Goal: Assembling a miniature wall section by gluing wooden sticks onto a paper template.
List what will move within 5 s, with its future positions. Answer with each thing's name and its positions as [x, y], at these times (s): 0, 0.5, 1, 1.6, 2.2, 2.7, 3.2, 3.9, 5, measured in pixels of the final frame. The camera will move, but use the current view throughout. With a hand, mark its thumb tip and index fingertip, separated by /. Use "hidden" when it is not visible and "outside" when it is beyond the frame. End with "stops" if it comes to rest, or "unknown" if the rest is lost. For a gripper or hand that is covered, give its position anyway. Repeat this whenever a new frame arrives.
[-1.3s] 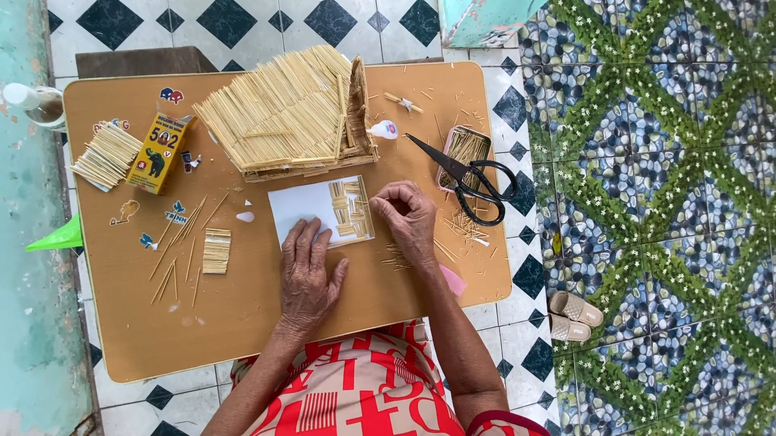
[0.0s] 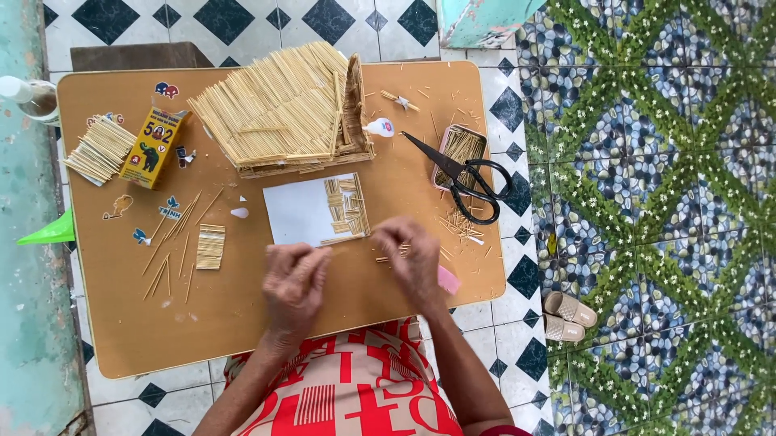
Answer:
long thin wooden toothpick: hidden [304, 223] [304, 222] [305, 221] [304, 221] [306, 219] [313, 210] [314, 208] [313, 203]
left hand: [325, 258]/[327, 253] [301, 233]/[302, 224] [301, 231]/[302, 223] [302, 230]/[302, 222] [302, 230]/[302, 222] [301, 230]/[301, 222] [303, 223]/[305, 214] [298, 221]/[298, 217] [303, 217]/[304, 210]
right hand: [374, 236]/[375, 232] [365, 201]/[367, 199] [363, 201]/[365, 200] [364, 199]/[367, 199] [362, 200]/[367, 200] [370, 196]/[372, 200] [370, 196]/[371, 195] [369, 192]/[372, 191] [360, 202]/[364, 205]

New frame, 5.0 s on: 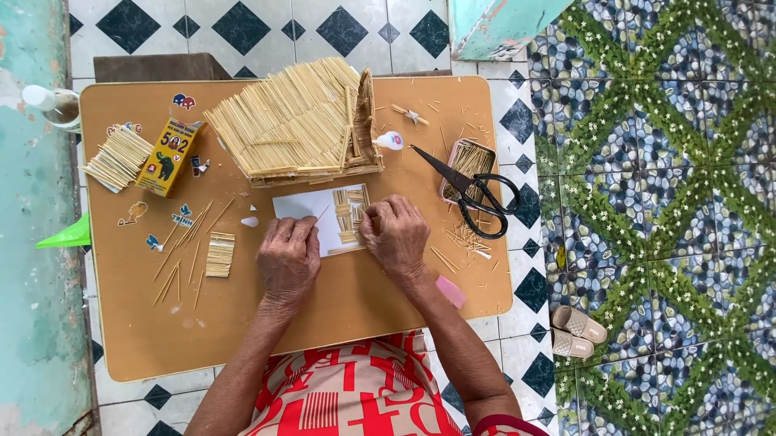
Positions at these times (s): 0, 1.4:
long thin wooden toothpick: [321, 214] [353, 223]
left hand: [311, 228]/[313, 221] [348, 227]/[346, 219]
right hand: [368, 214]/[372, 217] [359, 236]/[358, 211]

